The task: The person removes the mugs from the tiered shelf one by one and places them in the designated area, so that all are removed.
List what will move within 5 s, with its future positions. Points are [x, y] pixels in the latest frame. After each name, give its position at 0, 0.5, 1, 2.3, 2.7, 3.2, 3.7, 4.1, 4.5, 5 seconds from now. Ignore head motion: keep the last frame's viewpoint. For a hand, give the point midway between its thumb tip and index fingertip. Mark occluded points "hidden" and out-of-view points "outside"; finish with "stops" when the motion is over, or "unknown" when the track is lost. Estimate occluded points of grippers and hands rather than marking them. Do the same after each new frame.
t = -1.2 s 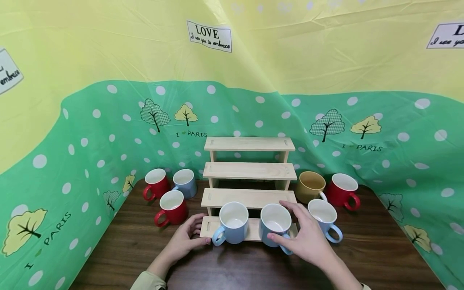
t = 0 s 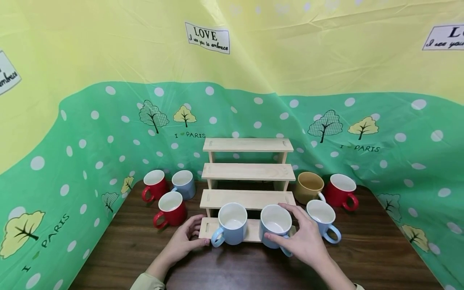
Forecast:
light blue mug: [276, 225] [284, 220] [300, 215] [372, 207] [367, 215] [367, 220] stops
right hand: [280, 220] [289, 214] [306, 208] [383, 197] [377, 206] [376, 210] [373, 211] [373, 210] [375, 209] [372, 196]

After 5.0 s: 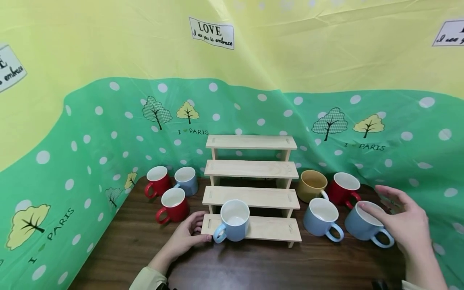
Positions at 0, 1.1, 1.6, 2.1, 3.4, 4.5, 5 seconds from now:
left hand: [215, 225] [213, 225] [212, 226] [212, 225] [214, 209] [243, 216] [244, 216]
right hand: [376, 195] [304, 228] [297, 230] stops

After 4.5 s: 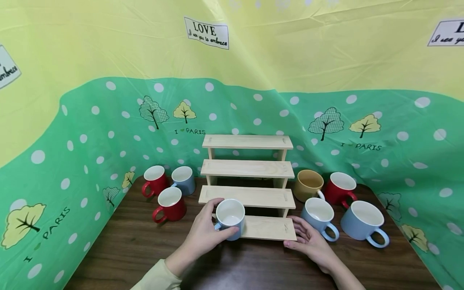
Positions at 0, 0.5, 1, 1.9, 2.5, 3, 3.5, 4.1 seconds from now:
light blue mug: [231, 219] [230, 220] [230, 218] [193, 191] [149, 179] [135, 183] [130, 192] hidden
left hand: [238, 216] [240, 216] [240, 214] [200, 186] [154, 172] [139, 177] [132, 186] unknown

